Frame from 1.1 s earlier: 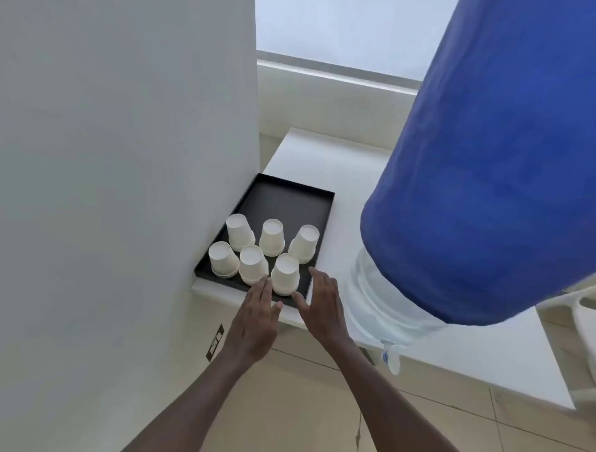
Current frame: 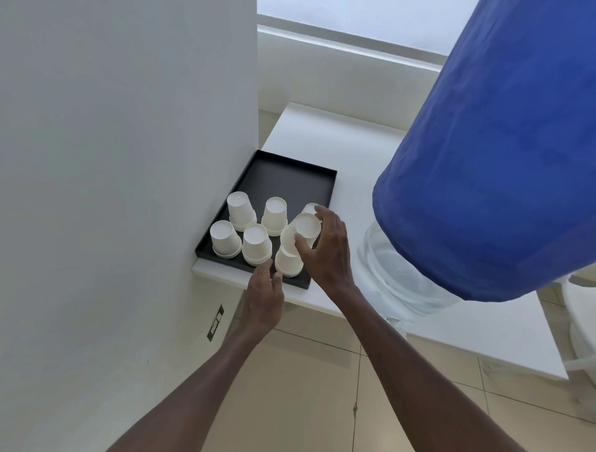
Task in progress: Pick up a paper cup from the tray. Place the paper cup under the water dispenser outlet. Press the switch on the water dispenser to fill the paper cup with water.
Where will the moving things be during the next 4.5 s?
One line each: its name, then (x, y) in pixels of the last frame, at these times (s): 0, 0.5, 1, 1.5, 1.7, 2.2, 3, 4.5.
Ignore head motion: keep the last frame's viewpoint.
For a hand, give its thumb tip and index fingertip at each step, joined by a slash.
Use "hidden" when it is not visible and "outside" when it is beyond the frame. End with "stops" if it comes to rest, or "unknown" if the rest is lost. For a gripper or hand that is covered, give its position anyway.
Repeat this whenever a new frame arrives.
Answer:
white paper cup: (301, 233) (332, 281) (396, 359) (421, 404) (409, 391) (390, 353) (383, 347) (387, 346)
left hand: (277, 273)/(276, 260) (318, 260)/(323, 264) (422, 363)/(378, 309) (404, 360)/(404, 333) (403, 363)/(414, 335) (408, 352)/(406, 340) (410, 333)/(404, 336) (407, 330)/(406, 328)
right hand: (298, 236)/(315, 209) (349, 283)/(367, 267) (367, 379)/(398, 329) (398, 416)/(422, 391) (387, 400)/(408, 381) (375, 366)/(394, 347) (366, 359)/(386, 339) (374, 358)/(389, 337)

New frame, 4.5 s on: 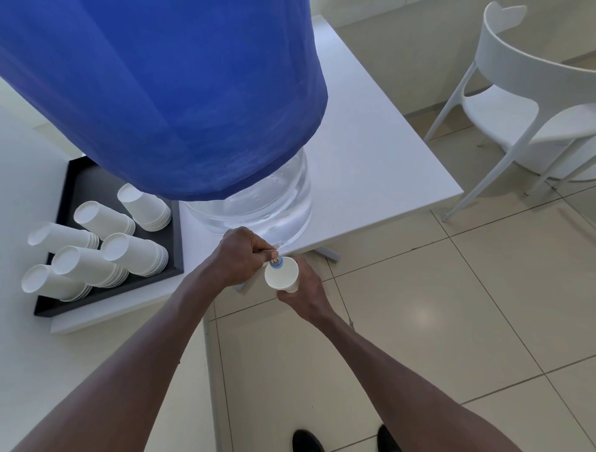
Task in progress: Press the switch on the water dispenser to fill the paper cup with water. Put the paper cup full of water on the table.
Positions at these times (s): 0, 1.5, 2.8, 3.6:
white paper cup: (282, 275) (284, 271) (347, 256) (381, 180)
left hand: (274, 252)/(276, 250) (275, 257)/(269, 267) (313, 248)/(308, 224) (341, 231)/(327, 199)
right hand: (278, 294)/(285, 264) (277, 291)/(283, 261) (335, 274)/(350, 245) (364, 194)/(390, 171)

